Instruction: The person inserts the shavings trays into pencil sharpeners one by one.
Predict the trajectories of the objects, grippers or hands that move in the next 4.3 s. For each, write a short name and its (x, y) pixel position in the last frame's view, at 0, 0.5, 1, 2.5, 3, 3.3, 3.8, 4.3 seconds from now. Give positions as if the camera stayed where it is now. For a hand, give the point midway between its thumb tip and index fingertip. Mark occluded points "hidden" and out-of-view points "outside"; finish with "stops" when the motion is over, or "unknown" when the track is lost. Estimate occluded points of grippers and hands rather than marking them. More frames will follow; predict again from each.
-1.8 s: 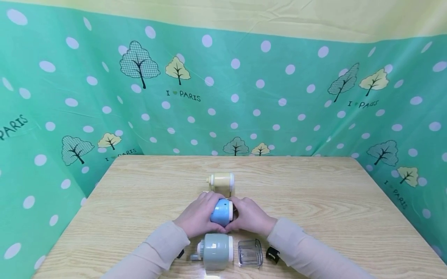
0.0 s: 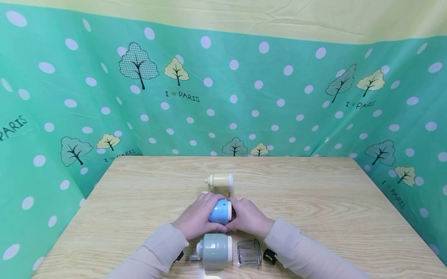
left hand: (224, 216) (226, 212) (226, 211) (228, 235) (229, 241) (230, 243) (231, 247) (230, 250)
right hand: (220, 219) (220, 216) (223, 215) (242, 246) (249, 256) stops

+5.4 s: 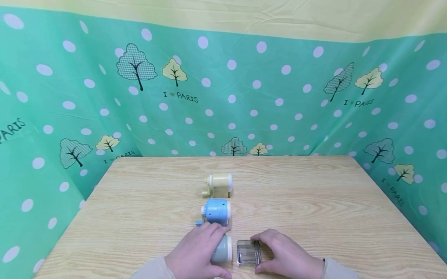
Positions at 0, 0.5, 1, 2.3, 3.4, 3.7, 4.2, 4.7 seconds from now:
clear grey shavings tray: (249, 253) (248, 253) hidden (243, 257) (240, 256) stops

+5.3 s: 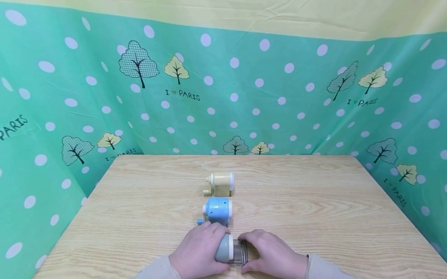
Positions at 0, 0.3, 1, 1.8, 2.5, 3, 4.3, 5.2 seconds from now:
right hand: (236, 258) (235, 257) (233, 257) (230, 257) (228, 256) (227, 256) (223, 256) (224, 254)

